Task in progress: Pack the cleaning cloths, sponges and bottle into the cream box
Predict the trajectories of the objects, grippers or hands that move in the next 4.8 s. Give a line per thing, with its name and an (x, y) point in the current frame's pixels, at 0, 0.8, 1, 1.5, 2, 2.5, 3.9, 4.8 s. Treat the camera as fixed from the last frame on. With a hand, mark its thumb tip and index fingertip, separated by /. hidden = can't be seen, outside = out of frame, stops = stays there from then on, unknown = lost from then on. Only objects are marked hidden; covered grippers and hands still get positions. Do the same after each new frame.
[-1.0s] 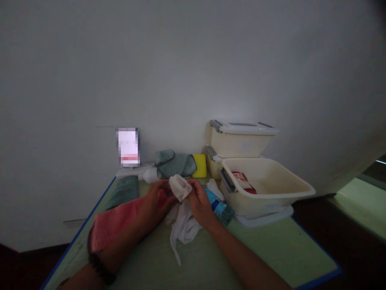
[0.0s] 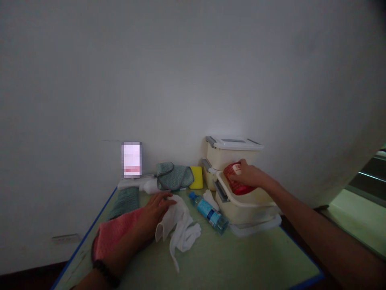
red patterned paper cup: (214, 189) (180, 185) (181, 190) (184, 187) (185, 184) stops
green cloth with checkered trim: (126, 201) (126, 201) (126, 201) (126, 201) (126, 201) (126, 201) (165, 196) (163, 207)
left hand: (166, 207)/(175, 204) (172, 194)/(171, 191) (171, 210)/(166, 207) (157, 204)/(157, 207) (147, 203)/(151, 206) (136, 199)/(139, 197) (161, 221)/(158, 192) (159, 207)/(161, 204)

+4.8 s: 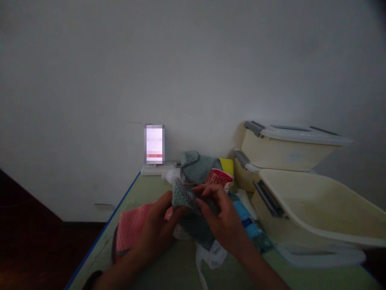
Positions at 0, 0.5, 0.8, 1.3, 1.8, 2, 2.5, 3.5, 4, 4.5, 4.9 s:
green cloth with checkered trim: (191, 209) (200, 203) (207, 213) (209, 193) (211, 194) (212, 191) (197, 200) (195, 206) (193, 196) (195, 219) (193, 189)
left hand: (184, 206)/(186, 202) (181, 211)/(192, 193) (177, 201)/(185, 186) (178, 191)/(179, 183) (164, 181)/(166, 180) (152, 175)/(167, 174) (163, 182)/(141, 163) (157, 183)/(152, 177) (150, 180)/(152, 181) (162, 185)/(163, 183) (166, 182)/(163, 170)
right hand: (199, 201)/(203, 197) (200, 200)/(191, 198) (231, 186)/(216, 183) (239, 174)/(234, 170) (240, 175)/(233, 173) (240, 176)/(232, 172) (238, 177)/(229, 170) (235, 180)/(227, 188) (240, 182)/(237, 171) (243, 173)/(244, 161) (225, 187)/(223, 171)

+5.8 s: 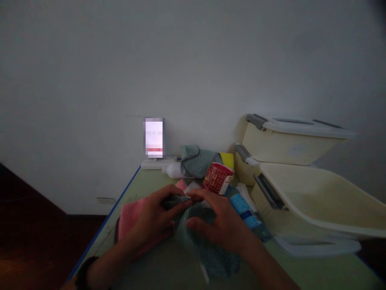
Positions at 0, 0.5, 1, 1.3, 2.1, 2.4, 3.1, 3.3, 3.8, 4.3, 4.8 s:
green cloth with checkered trim: (204, 238) (209, 230) (212, 216) (206, 218) (204, 227) (205, 230) (201, 213) (205, 177) (218, 165) (207, 164) (204, 164)
left hand: (188, 203)/(186, 200) (188, 204)/(187, 198) (182, 194)/(187, 189) (174, 185)/(174, 188) (174, 192)/(169, 190) (181, 200)/(181, 195) (172, 182)/(168, 186) (181, 137)/(174, 144) (196, 147)/(191, 149) (183, 138)/(178, 137) (180, 134)/(171, 133)
right hand: (185, 225)/(185, 195) (209, 198)/(204, 198) (221, 187)/(218, 168) (219, 185)/(215, 181) (199, 197)/(200, 196) (197, 203)/(200, 199) (217, 182)/(220, 182) (235, 141)/(237, 141) (243, 139)/(242, 142) (243, 142)/(242, 145) (246, 141)/(247, 132)

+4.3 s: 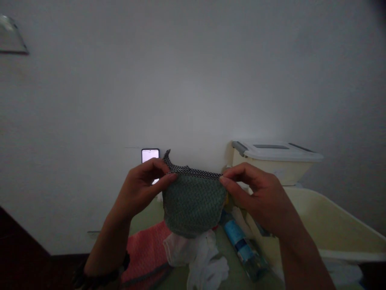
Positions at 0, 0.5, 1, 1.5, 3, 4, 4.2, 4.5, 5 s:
green cloth with checkered trim: (193, 201) (191, 202) (185, 221) (191, 240) (195, 234) (224, 198) (222, 194) (199, 187) (183, 249)
left hand: (174, 178)/(169, 178) (171, 174)/(163, 176) (190, 187)/(190, 185) (203, 202)/(201, 204) (207, 221)/(202, 222) (185, 220)/(177, 218) (184, 208)/(177, 205) (166, 176)/(160, 171) (195, 210)/(200, 208)
right hand: (221, 180)/(222, 182) (223, 180)/(224, 171) (210, 200)/(203, 181) (202, 207)/(201, 193) (219, 194)/(215, 193) (270, 167)/(266, 166) (267, 167)/(263, 165) (251, 181)/(252, 155) (202, 228)/(196, 197)

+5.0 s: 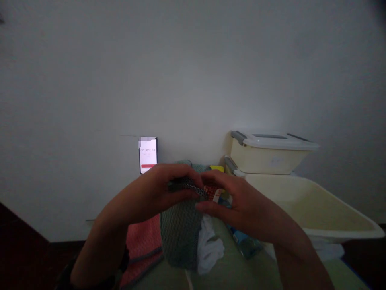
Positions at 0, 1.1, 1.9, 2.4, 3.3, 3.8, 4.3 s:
green cloth with checkered trim: (182, 227) (200, 217) (201, 217) (198, 222) (199, 226) (214, 212) (218, 208)
left hand: (194, 192)/(199, 189) (188, 186)/(190, 172) (199, 186)/(202, 180) (199, 191)/(204, 186) (206, 191)/(207, 194) (212, 196)/(207, 206) (173, 206)/(173, 215)
right hand: (201, 208)/(195, 180) (212, 185)/(213, 180) (211, 187)/(205, 183) (208, 195)/(205, 191) (207, 183)/(208, 186) (241, 149)/(240, 155) (272, 138)/(269, 144)

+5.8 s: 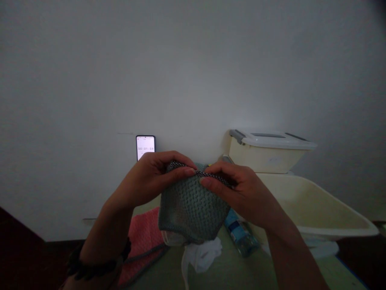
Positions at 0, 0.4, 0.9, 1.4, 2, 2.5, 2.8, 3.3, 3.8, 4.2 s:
green cloth with checkered trim: (193, 205) (189, 204) (191, 206) (184, 192) (200, 182) (193, 189) (188, 181) (194, 179) (190, 176) (190, 174)
left hand: (194, 171)/(196, 172) (193, 180)/(194, 179) (192, 183)/(196, 181) (183, 158)/(182, 157) (186, 172)/(179, 131) (183, 167)/(186, 141) (179, 164)/(183, 148) (181, 173)/(181, 151) (181, 167)/(179, 154) (179, 165)/(177, 159)
right hand: (202, 181)/(202, 184) (201, 173)/(200, 174) (204, 181)/(202, 176) (200, 182)/(200, 184) (228, 149)/(225, 142) (211, 161)/(203, 152) (208, 168)/(200, 147) (206, 170)/(202, 150) (204, 169)/(201, 161) (206, 168)/(205, 162)

